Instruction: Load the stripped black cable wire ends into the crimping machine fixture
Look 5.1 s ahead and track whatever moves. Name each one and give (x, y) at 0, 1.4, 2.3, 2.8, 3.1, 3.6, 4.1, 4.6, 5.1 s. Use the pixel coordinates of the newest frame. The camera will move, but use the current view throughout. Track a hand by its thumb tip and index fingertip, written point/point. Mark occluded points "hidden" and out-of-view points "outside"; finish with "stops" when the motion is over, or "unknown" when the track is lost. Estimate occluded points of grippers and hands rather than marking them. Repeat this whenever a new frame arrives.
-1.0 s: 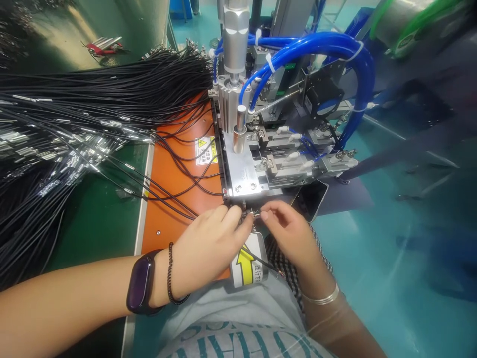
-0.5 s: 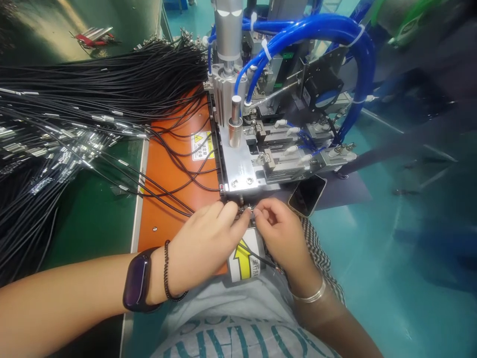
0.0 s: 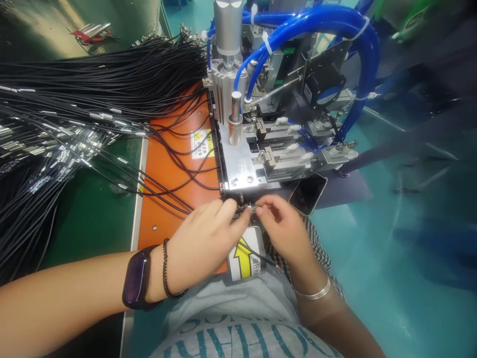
black cable with stripped end: (171, 204) (168, 200) (168, 195) (170, 195) (170, 196) (171, 201) (171, 200) (171, 201) (167, 195)
left hand: (229, 235)/(248, 210) (238, 233)/(254, 207) (226, 221)/(247, 210) (222, 219)/(245, 210) (222, 220)/(245, 210) (220, 225)/(248, 209) (224, 225)/(248, 209) (224, 221)/(249, 209) (224, 222)/(236, 218)
right hand: (259, 208)/(256, 208) (257, 211)/(252, 215) (258, 210)/(257, 220) (257, 213)/(256, 216) (257, 206)/(255, 206) (257, 205)/(255, 210) (258, 206)/(256, 211) (254, 207)/(252, 208) (254, 206)/(248, 208)

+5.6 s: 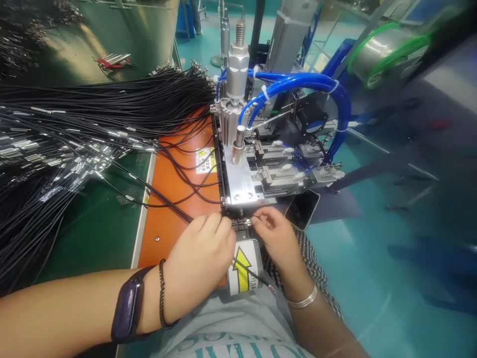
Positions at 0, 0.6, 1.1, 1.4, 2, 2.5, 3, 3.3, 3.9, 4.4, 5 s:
black cable with stripped end: (176, 207) (174, 206) (187, 199) stops
black cable with stripped end: (171, 209) (167, 209) (172, 219) (163, 228) (159, 228) (160, 231) (158, 232) (159, 231) stops
left hand: (223, 244)/(224, 244) (218, 245)/(225, 240) (236, 254)/(253, 253) (252, 236)/(250, 255) (240, 227)/(243, 226) (231, 235)/(243, 228) (240, 235)/(237, 239) (243, 234)/(242, 239) (225, 236)/(248, 222) stops
right hand: (254, 217)/(253, 219) (259, 262)/(248, 242) (266, 254)/(244, 264) (272, 244)/(264, 239) (253, 238)/(248, 240) (257, 232)/(250, 234) (253, 231)/(249, 227) (255, 227)/(254, 231) (257, 223)/(255, 228) (256, 224)/(256, 228) (257, 220)/(256, 223)

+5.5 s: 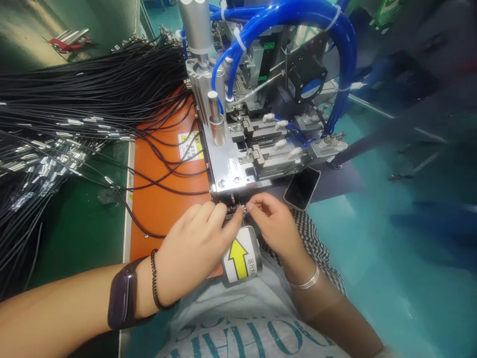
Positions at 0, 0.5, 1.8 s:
left hand: (217, 238)/(240, 209) (215, 246)/(239, 209) (222, 225)/(224, 232)

